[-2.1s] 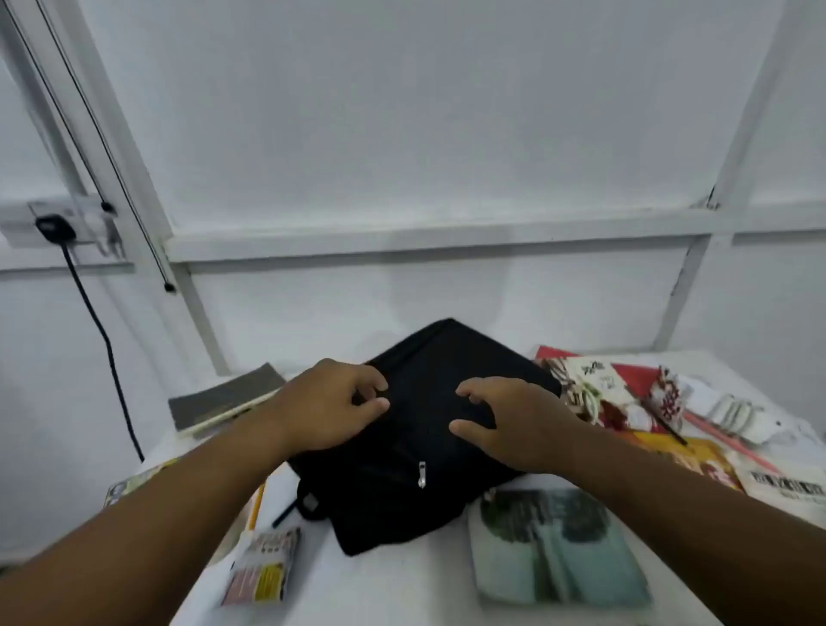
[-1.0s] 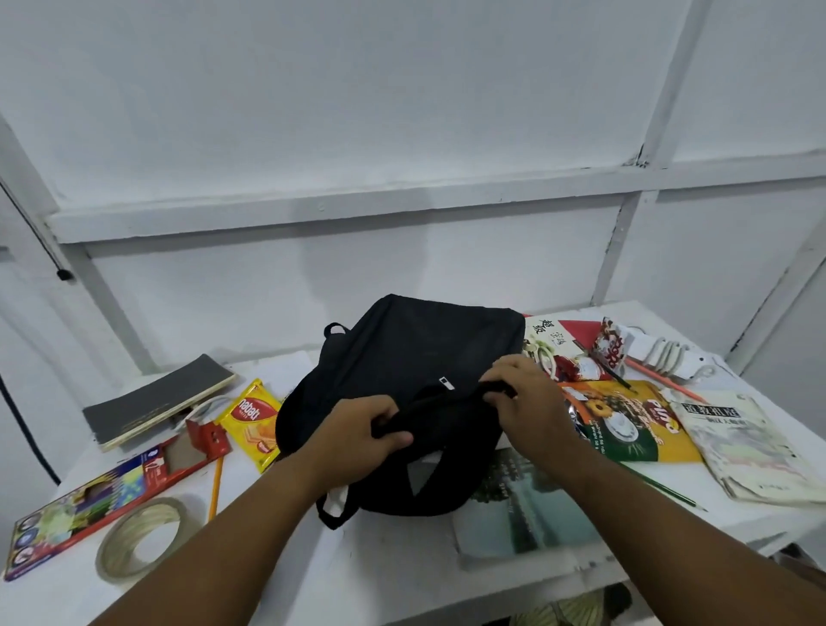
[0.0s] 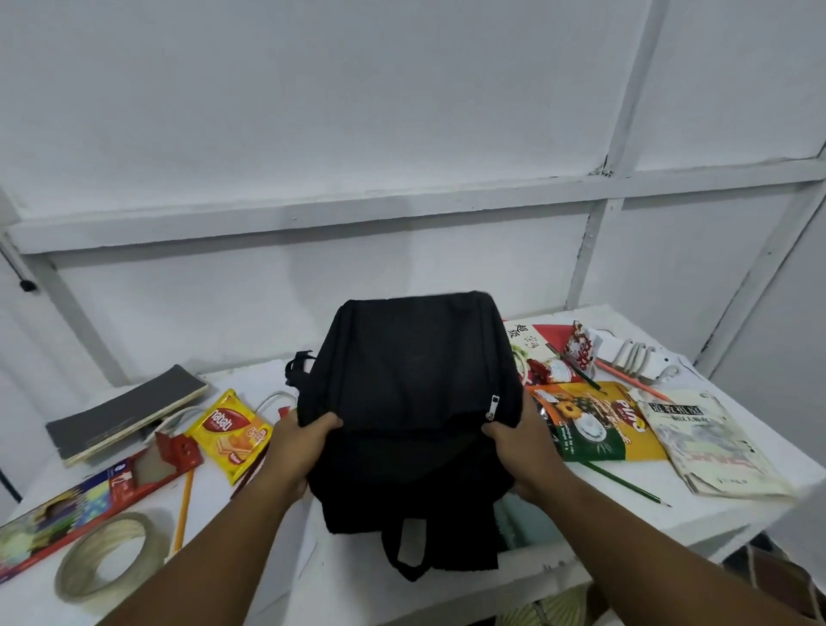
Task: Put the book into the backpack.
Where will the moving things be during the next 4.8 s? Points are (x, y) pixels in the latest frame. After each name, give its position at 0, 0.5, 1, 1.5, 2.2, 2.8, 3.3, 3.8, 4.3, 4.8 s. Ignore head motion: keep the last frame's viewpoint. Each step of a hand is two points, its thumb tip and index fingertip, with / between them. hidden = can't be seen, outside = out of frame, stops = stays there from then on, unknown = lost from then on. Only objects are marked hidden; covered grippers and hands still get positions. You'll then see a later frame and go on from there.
black backpack: (410, 416) (391, 363) (395, 450) (387, 447) (394, 452) (390, 433) (407, 433) (408, 425) (399, 421) (400, 440)
green and white book: (527, 348) (527, 348) (527, 348) (527, 348) (527, 348) (527, 348) (509, 337) (519, 329) (535, 303) (539, 284)
left hand: (339, 420)/(338, 411) (256, 337)/(236, 342) (311, 515)/(273, 480) (482, 485)/(446, 460) (388, 387)/(391, 356) (462, 421)/(392, 392) (448, 417)/(401, 389) (455, 412)/(402, 390) (454, 424)/(402, 389) (414, 406)/(392, 364)
right hand: (485, 426)/(493, 383) (492, 345)/(471, 298) (464, 406)/(442, 353) (510, 457)/(499, 422) (546, 450)/(534, 423) (519, 340)/(517, 323) (506, 358)/(534, 324) (522, 337)/(532, 330) (533, 308)/(545, 285) (541, 307)/(582, 241)

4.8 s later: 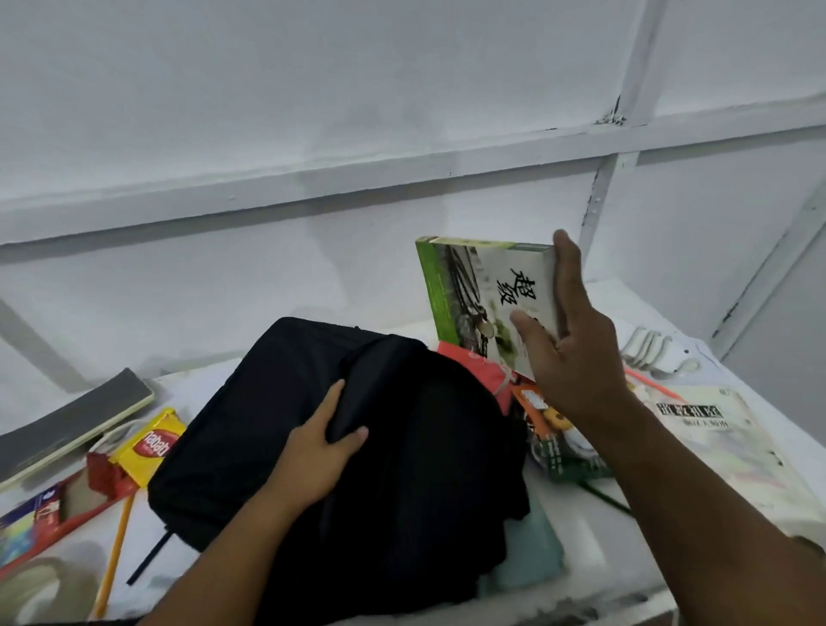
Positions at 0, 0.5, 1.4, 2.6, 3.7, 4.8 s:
black backpack: (348, 471) (296, 493) (326, 471) (355, 467) (336, 459) (323, 456)
green and white book: (490, 303) (433, 465) (384, 405) hidden hidden hidden
teal book with tree cover: (529, 549) (529, 549) (529, 549) (529, 549) (513, 549) (596, 470)
left hand: (368, 427)/(345, 375) (336, 405)/(327, 353) (331, 392)/(329, 348) (371, 418)/(350, 372) (452, 553)/(448, 478) (431, 509)/(427, 478)
right hand: (514, 312)/(565, 226) (491, 449)/(555, 372) (381, 417)/(418, 355) (440, 408)/(424, 387) (516, 536)/(538, 550) (641, 463)/(675, 390)

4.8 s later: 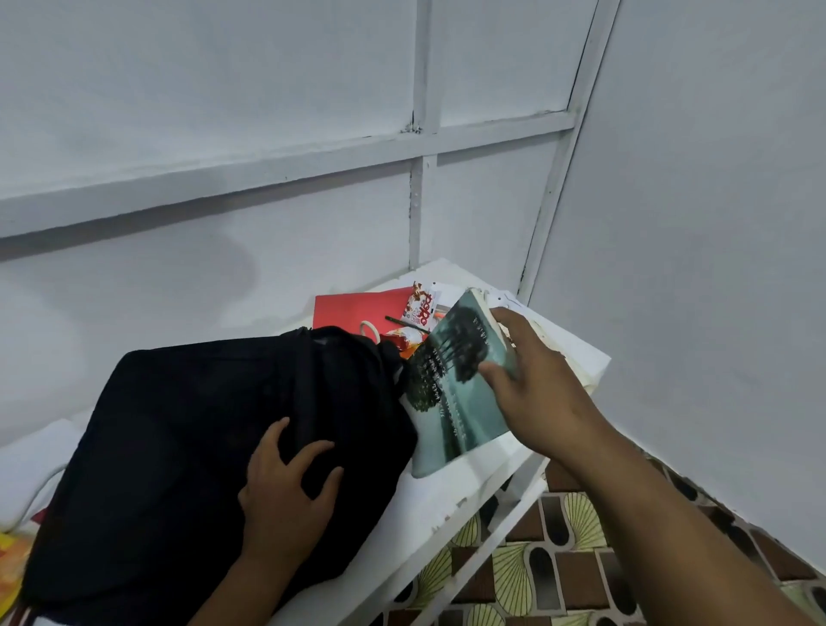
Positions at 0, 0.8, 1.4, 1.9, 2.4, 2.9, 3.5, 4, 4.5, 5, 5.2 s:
black backpack: (219, 471) (251, 472) (269, 462) (260, 472) (229, 470) (256, 448) (291, 447) (293, 453) (288, 448) (235, 476) (229, 489)
teal book with tree cover: (458, 383) (316, 366) (284, 387) (279, 410) hidden hidden hidden hidden hidden hidden hidden
worn cream paperback book: (568, 355) (568, 355) (568, 355) (568, 355) (568, 355) (547, 342) (567, 350) (588, 357) (585, 314) (427, 377) (365, 420)
left hand: (342, 476)/(332, 452) (223, 415)/(235, 348) (234, 400)/(244, 355) (253, 399)/(251, 367) (330, 416)/(319, 387) (453, 440)/(423, 409) (455, 438)/(423, 402) (454, 440)/(421, 404) (441, 417)/(401, 388) (280, 446)/(232, 391) (225, 437)/(199, 382)
right hand: (482, 359)/(490, 306) (334, 334)/(338, 305) (288, 388)/(291, 374) (296, 415)/(268, 398) (372, 390)/(358, 376) (529, 377)/(538, 358) (551, 388)/(573, 365) (569, 388)/(571, 380) (561, 348)/(560, 327) (426, 394)/(416, 349) (380, 416)/(358, 382)

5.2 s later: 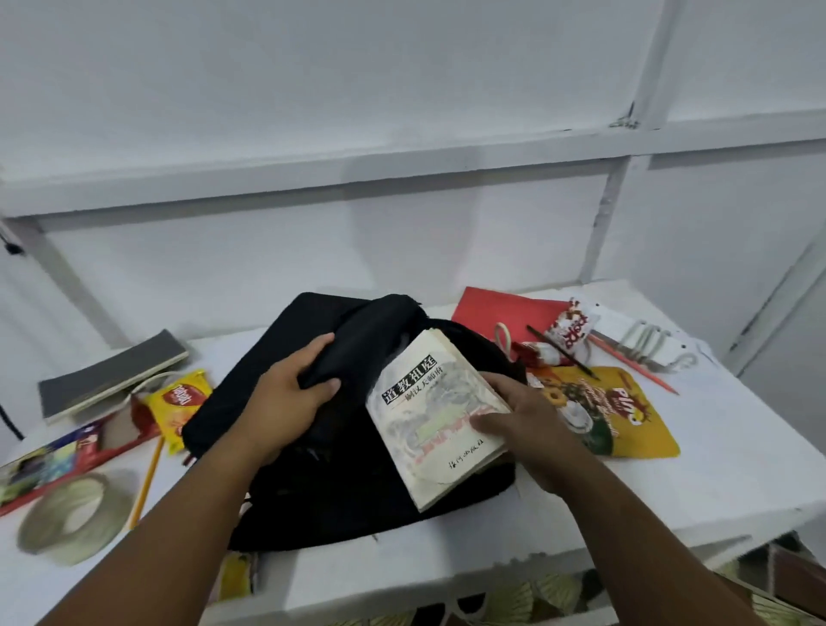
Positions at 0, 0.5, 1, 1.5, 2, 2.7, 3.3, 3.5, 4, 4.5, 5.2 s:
black backpack: (336, 426) (355, 423) (381, 423) (389, 421) (388, 410) (338, 389) (338, 389) (338, 389) (338, 389) (354, 422) (363, 418)
worn cream paperback book: (436, 417) (380, 377) (393, 357) (398, 355) hidden hidden hidden hidden hidden hidden hidden
dark gray book: (111, 374) (111, 374) (111, 374) (111, 374) (111, 374) (111, 374) (88, 350) (93, 319) (283, 336) (536, 336) (522, 383)
left hand: (338, 383)/(334, 330) (324, 370)/(325, 323) (335, 370)/(333, 327) (341, 370)/(337, 326) (364, 394)/(355, 356) (45, 389)/(24, 415) (44, 379)/(36, 374) (41, 364)/(40, 354) (212, 360)/(220, 347) (483, 408)/(449, 373) (342, 388)/(366, 361)
right hand: (473, 422)/(462, 379) (404, 366)/(403, 353) (393, 376)/(399, 368) (392, 366)/(397, 357) (397, 309)/(399, 294) (206, 393)/(206, 385) (226, 400)/(226, 407) (210, 389)/(208, 386) (326, 332)/(332, 308) (589, 351)/(597, 318) (581, 391)/(590, 352)

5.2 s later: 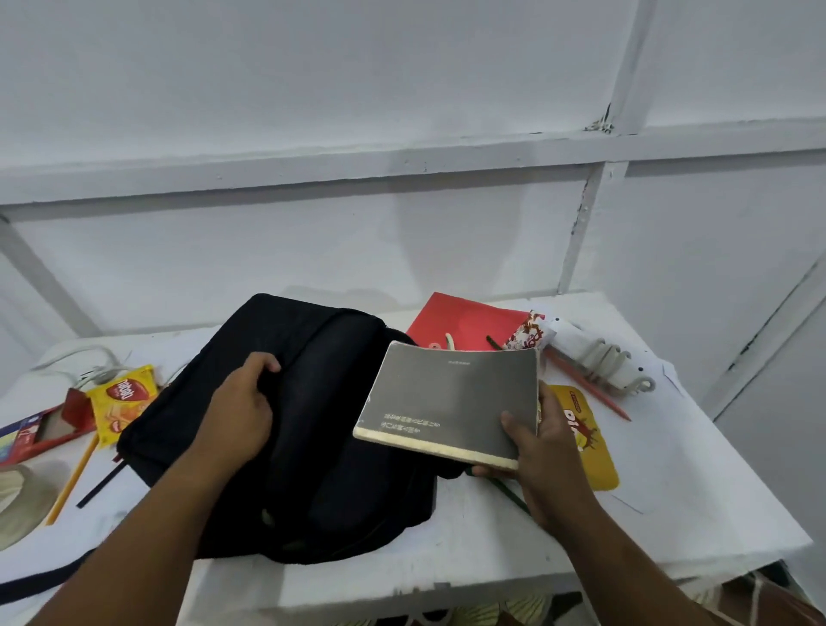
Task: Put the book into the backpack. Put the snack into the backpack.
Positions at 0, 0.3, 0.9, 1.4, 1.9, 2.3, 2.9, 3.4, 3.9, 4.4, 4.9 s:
black backpack: (290, 426) (282, 429) (260, 429) (251, 426) (256, 417) (257, 417) (255, 412) (275, 415) (278, 423) (286, 426) (279, 423)
dark gray book: (449, 401) (418, 412) (360, 392) (356, 388) (336, 370) (333, 383) (335, 376) hidden hidden hidden hidden
yellow Pina biscuit pouch: (583, 436) (583, 436) (583, 436) (583, 436) (583, 436) (583, 436) (583, 436) (583, 436) (515, 436) (526, 431) (470, 391)
left hand: (255, 397)/(281, 370) (332, 455)/(287, 392) (249, 356)/(260, 312) (247, 333)/(261, 291) (249, 341)/(261, 299) (248, 350)/(258, 310) (250, 355)/(262, 316) (371, 425)/(361, 378) (418, 449)/(394, 426) (425, 449)/(399, 422) (473, 418)/(450, 354)
right hand: (501, 416)/(517, 374) (461, 418)/(487, 373) (395, 393)/(422, 340) (382, 375)/(401, 330) (335, 365)/(352, 341) (326, 398)/(334, 379) (316, 387)/(334, 382) (437, 373)/(435, 366) (520, 440)/(583, 410) (552, 447)/(603, 391) (506, 414)/(515, 339)

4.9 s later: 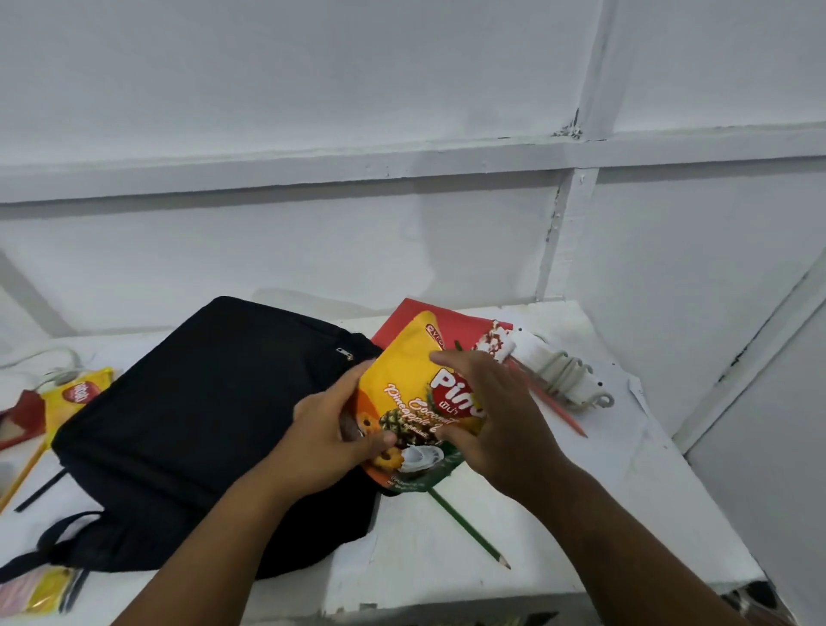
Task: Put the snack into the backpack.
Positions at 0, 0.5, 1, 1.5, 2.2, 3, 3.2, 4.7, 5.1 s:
black backpack: (213, 432) (213, 432) (222, 430) (224, 433) (237, 438) (225, 438) (224, 436) (231, 430) (249, 425)
yellow Pina biscuit pouch: (416, 403) (366, 366) (429, 384) (394, 384) (352, 394) (311, 372) (302, 368) (281, 392) (274, 385)
left hand: (399, 434)/(385, 366) (320, 394)/(326, 378) (351, 483)/(344, 425) (211, 376)/(239, 361) (240, 421)/(219, 357) (191, 353)/(189, 308) (191, 356)/(191, 311) (202, 363)/(202, 313) (195, 370)/(193, 322)
right hand: (436, 431)/(439, 354) (371, 414)/(393, 375) (420, 401)/(443, 379) (388, 398)/(409, 372) (338, 401)/(361, 374) (254, 376)/(251, 385) (250, 372)/(250, 389) (246, 412)/(286, 358) (240, 426)/(258, 399)

